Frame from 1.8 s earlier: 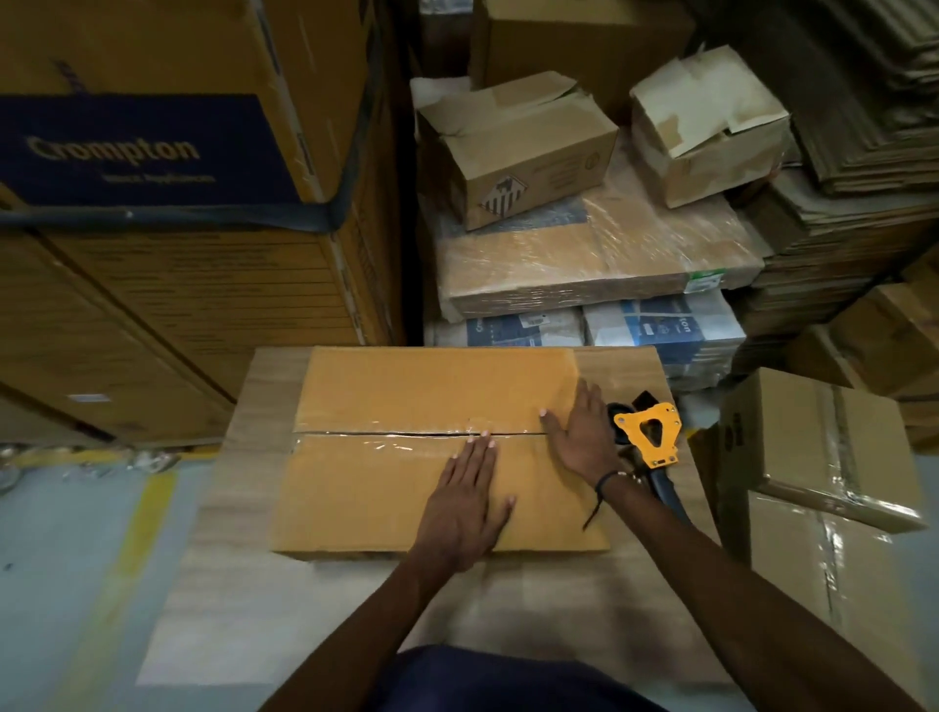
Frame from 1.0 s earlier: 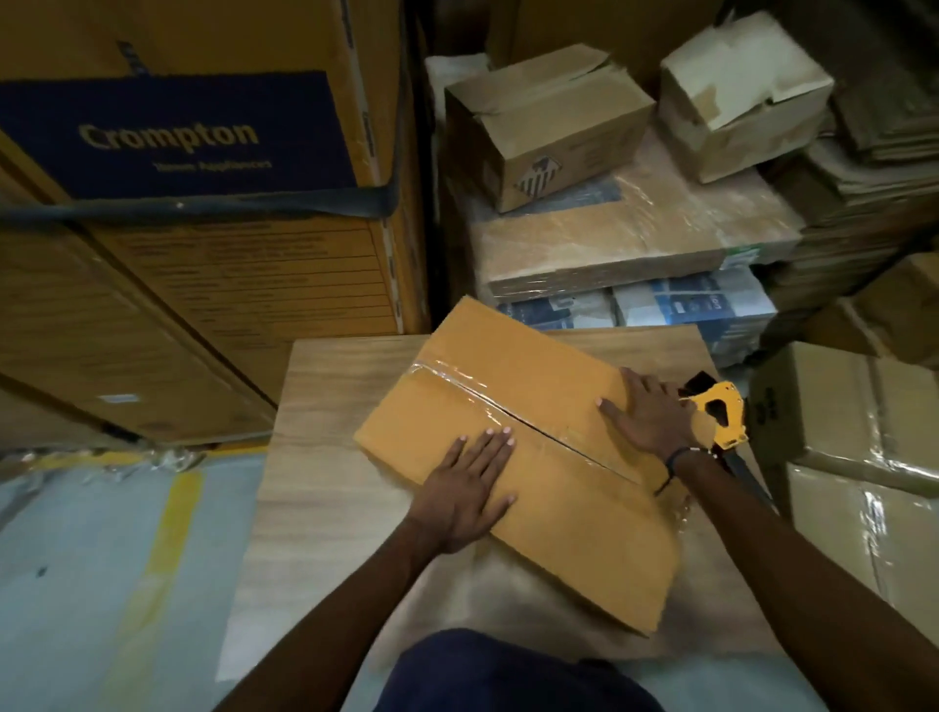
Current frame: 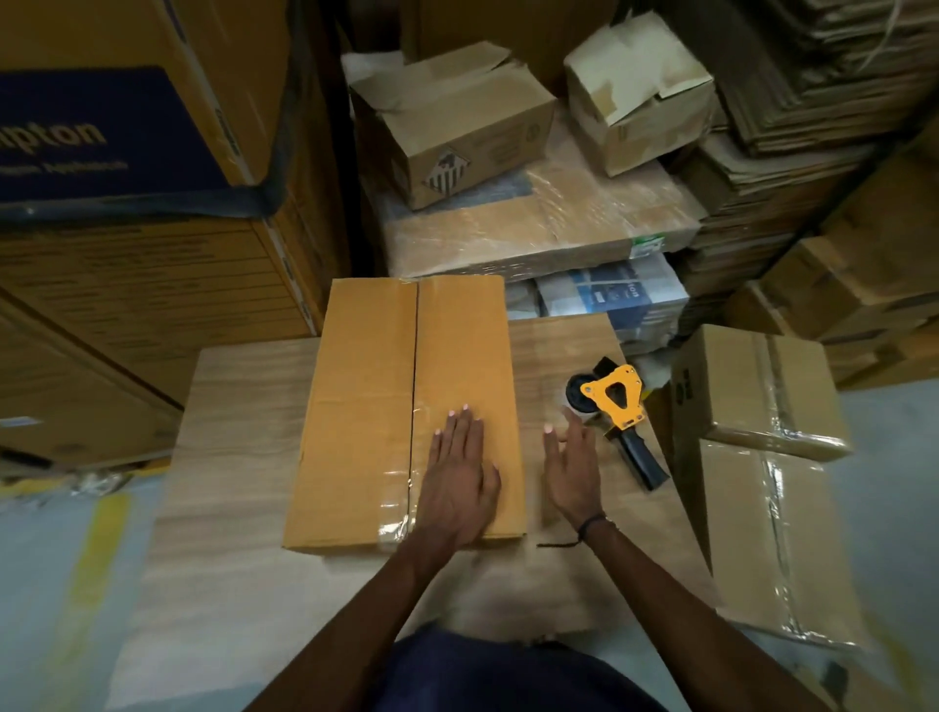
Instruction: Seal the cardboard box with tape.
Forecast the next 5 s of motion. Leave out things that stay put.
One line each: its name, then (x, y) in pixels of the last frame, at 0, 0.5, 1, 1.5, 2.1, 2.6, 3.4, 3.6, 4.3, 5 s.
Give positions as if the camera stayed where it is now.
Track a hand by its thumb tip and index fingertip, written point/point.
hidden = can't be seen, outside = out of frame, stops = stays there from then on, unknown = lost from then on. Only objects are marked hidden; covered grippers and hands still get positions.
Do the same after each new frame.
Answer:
yellow and black tape dispenser: (615, 401) (609, 398) (604, 377) (563, 321) (417, 374) (376, 402) (400, 486) (393, 500) (394, 519) (397, 519)
left hand: (493, 462)/(477, 418) (535, 457)/(526, 431) (527, 458)/(530, 435) (493, 387)/(522, 409) (377, 428)/(377, 427) (338, 430)/(342, 426) (256, 524)/(253, 530) (260, 530)/(258, 535) (254, 537)/(263, 535) (324, 511)/(276, 497)
right hand: (546, 431)/(562, 408) (604, 438)/(623, 442) (612, 415)/(619, 426) (568, 377)/(594, 380) (433, 437)/(438, 433) (403, 468)/(407, 468) (458, 520)/(473, 509) (455, 532)/(476, 521) (448, 532)/(472, 535) (444, 509)/(483, 533)

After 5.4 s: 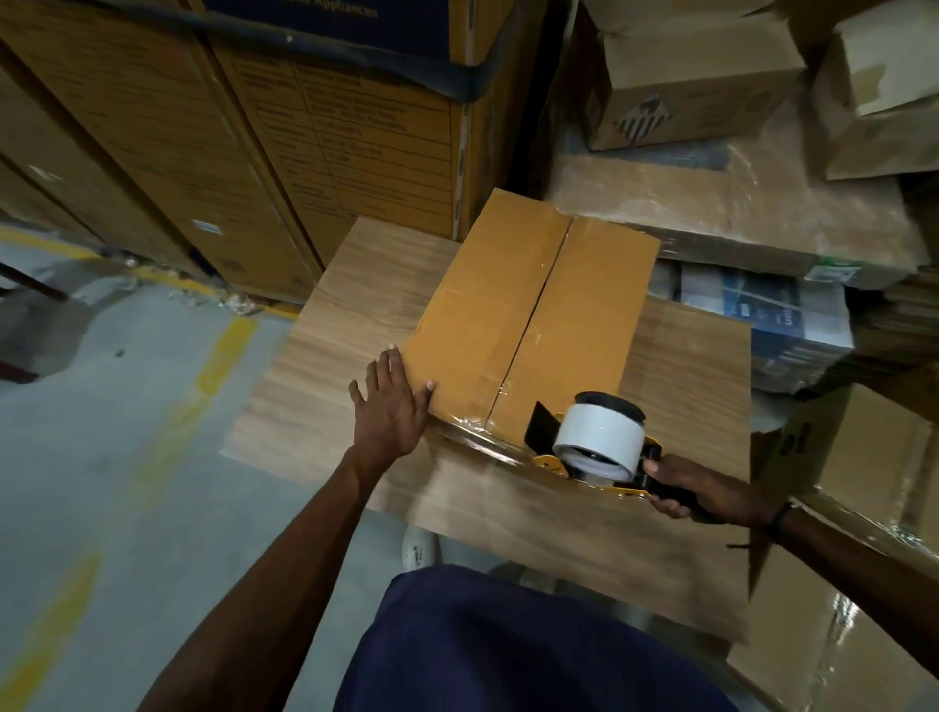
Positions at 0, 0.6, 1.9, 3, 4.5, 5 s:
yellow and black tape dispenser: (599, 448) (616, 460) (693, 434) (675, 446) stops
left hand: (428, 379)/(389, 354) (551, 450)/(534, 381) (559, 423)/(537, 381) (558, 423)/(536, 382) (426, 366)/(429, 338) (407, 348)/(409, 337)
right hand: (643, 462)/(637, 477) (663, 476)/(677, 513) (730, 456)/(744, 505) (622, 442)/(634, 425) (602, 426)/(605, 412) (615, 429)/(610, 425)

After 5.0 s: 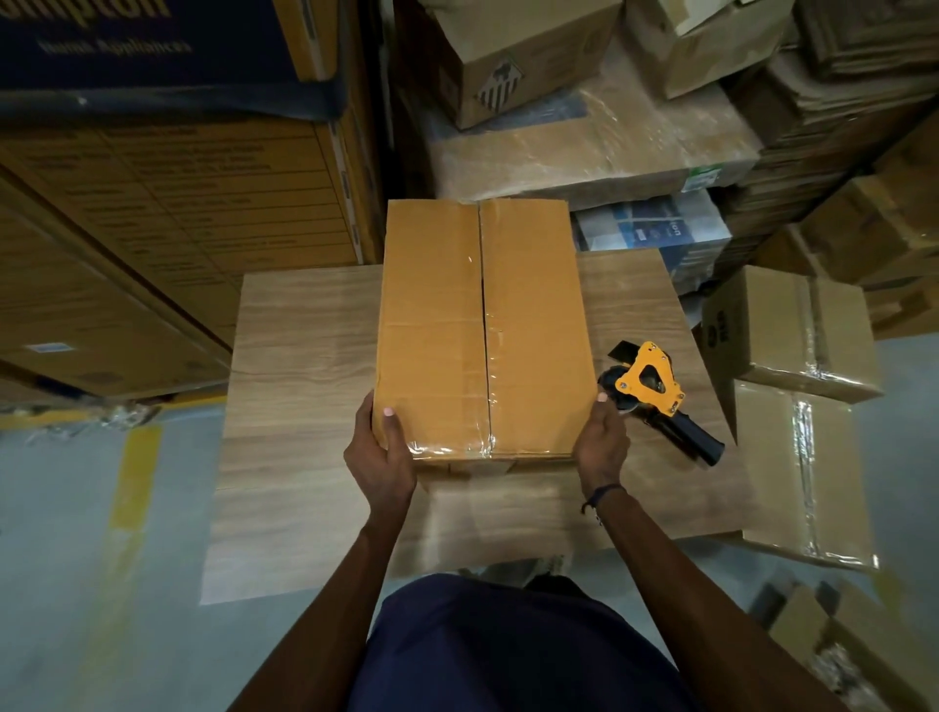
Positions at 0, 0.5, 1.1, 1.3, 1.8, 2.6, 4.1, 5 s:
orange-brown cardboard box: (484, 326) (411, 335) (433, 368) (433, 363) (437, 372) (417, 377) (503, 325) (503, 325)
yellow and black tape dispenser: (650, 385) (650, 385) (650, 385) (650, 385) (650, 385) (650, 385) (639, 391) (563, 271)
left hand: (382, 407)/(375, 392) (341, 397)/(296, 406) (308, 409)/(285, 383) (315, 406)/(282, 401) (361, 425)/(319, 384) (417, 441)/(349, 426) (546, 383)/(558, 374) (530, 330)/(557, 341)
right hand: (607, 398)/(596, 394) (448, 447)/(467, 453) (495, 338)/(516, 295) (494, 337)/(519, 292) (499, 375)/(542, 337) (506, 321)/(519, 309) (661, 417)/(680, 413) (630, 255)/(596, 314)

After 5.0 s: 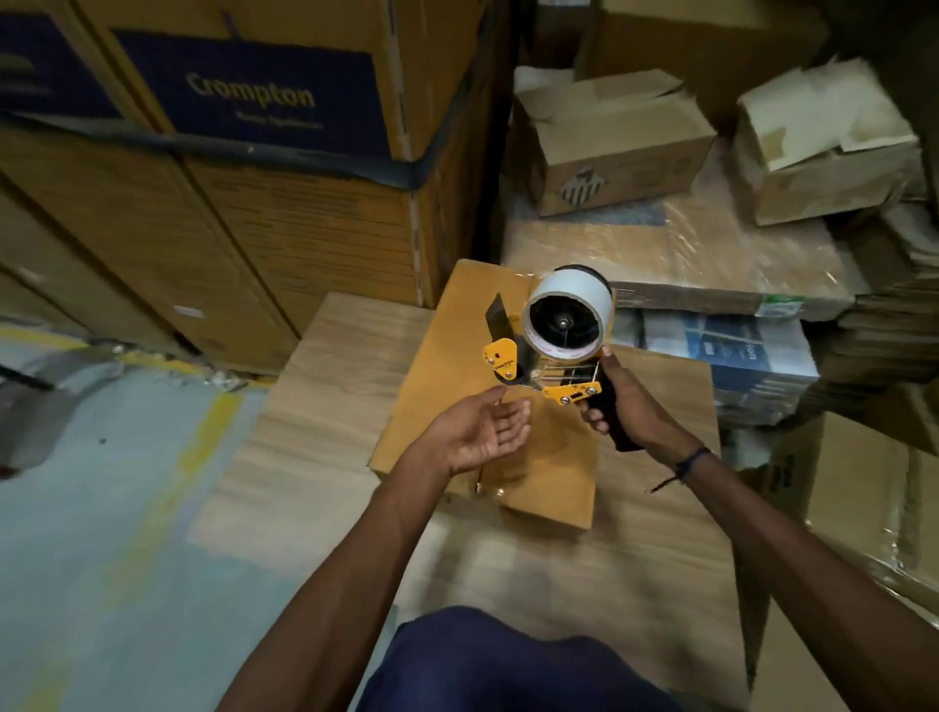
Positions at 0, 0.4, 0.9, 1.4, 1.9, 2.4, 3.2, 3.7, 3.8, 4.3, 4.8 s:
yellow and black tape dispenser: (558, 346) (457, 372) (461, 425) (450, 456) (441, 455) (435, 462) (583, 494) (598, 500) (596, 501) (650, 514) (675, 522)
left hand: (510, 390)/(532, 408) (427, 419)/(424, 412) (362, 428)/(364, 439) (360, 440)/(360, 449) (374, 455)/(365, 447) (397, 470)/(390, 449) (402, 447)/(365, 452) (520, 492)/(493, 450) (522, 500)/(496, 450) (533, 489)/(499, 451) (530, 489)/(497, 450)
right hand: (599, 344)/(573, 392) (498, 360)/(483, 400) (501, 406)/(515, 465) (491, 440)/(510, 502) (481, 442)/(499, 502) (477, 471)/(502, 503) (613, 506)/(648, 540) (636, 528)/(646, 537) (635, 525)/(647, 536) (684, 532)/(695, 554) (713, 539)/(741, 565)

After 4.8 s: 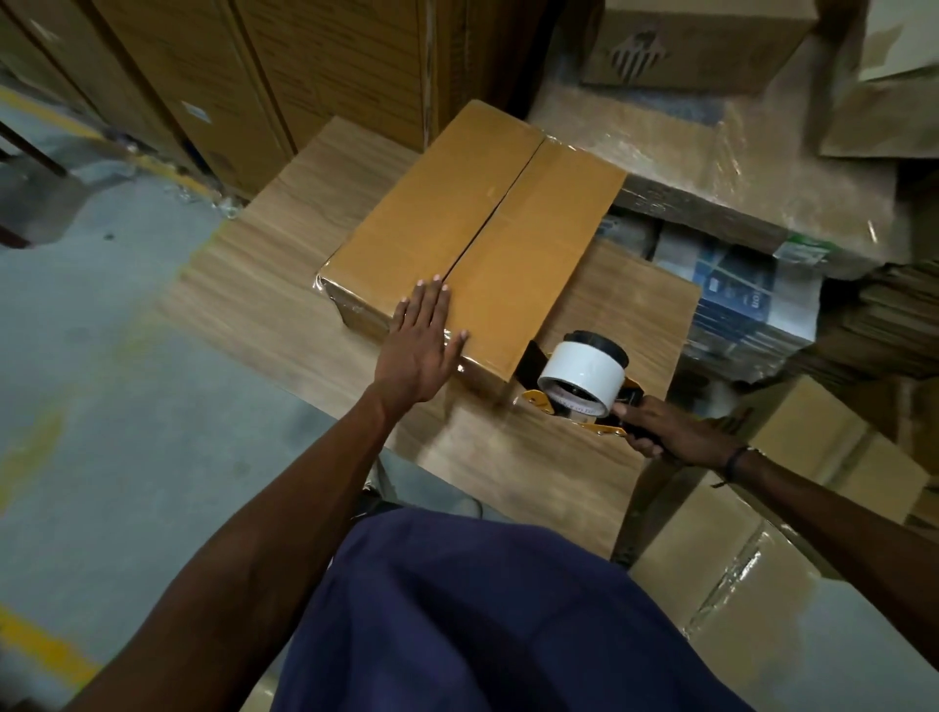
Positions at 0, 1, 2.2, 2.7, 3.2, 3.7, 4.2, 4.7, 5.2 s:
yellow and black tape dispenser: (582, 385) (548, 377) (585, 381) (593, 378) stops
left hand: (462, 331)/(442, 290) (490, 339)/(443, 290) (490, 338)/(446, 289) (482, 337)/(443, 293) (453, 344)/(445, 300) (386, 314)/(416, 274) (377, 263)/(386, 224) (470, 297)/(475, 252) (442, 257)/(429, 213)
right hand: (609, 403)/(631, 438) (590, 390)/(614, 430) (578, 427)/(620, 423) (521, 324)/(551, 328) (482, 307)/(517, 297) (476, 317)/(504, 304) (488, 308)/(523, 300) (492, 319)/(525, 303) (499, 256)/(529, 235)

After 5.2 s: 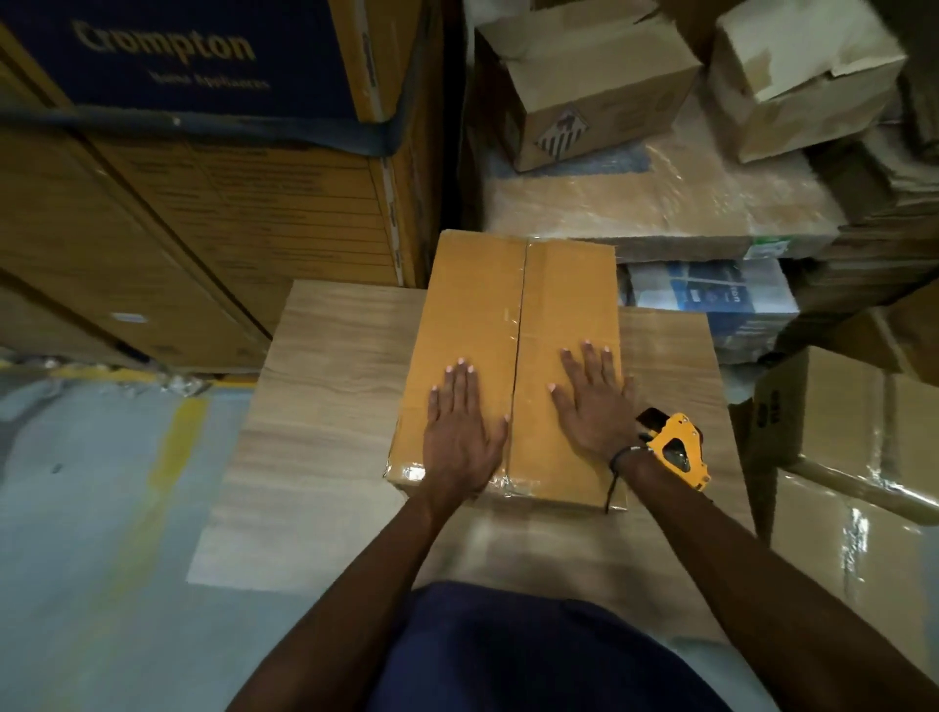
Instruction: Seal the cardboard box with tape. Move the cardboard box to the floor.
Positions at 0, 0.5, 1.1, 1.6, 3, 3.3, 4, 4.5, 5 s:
orange-brown cardboard box: (516, 364) (520, 365) (514, 358) (518, 363) outside outside outside outside outside
left hand: (506, 411)/(469, 369) (450, 356)/(417, 355) (449, 330)/(438, 341) (442, 336)/(435, 349) outside outside outside outside outside
right hand: (555, 384)/(568, 349) (570, 361)/(626, 337) (570, 355)/(601, 338) (569, 360)/(589, 353) outside outside outside outside outside

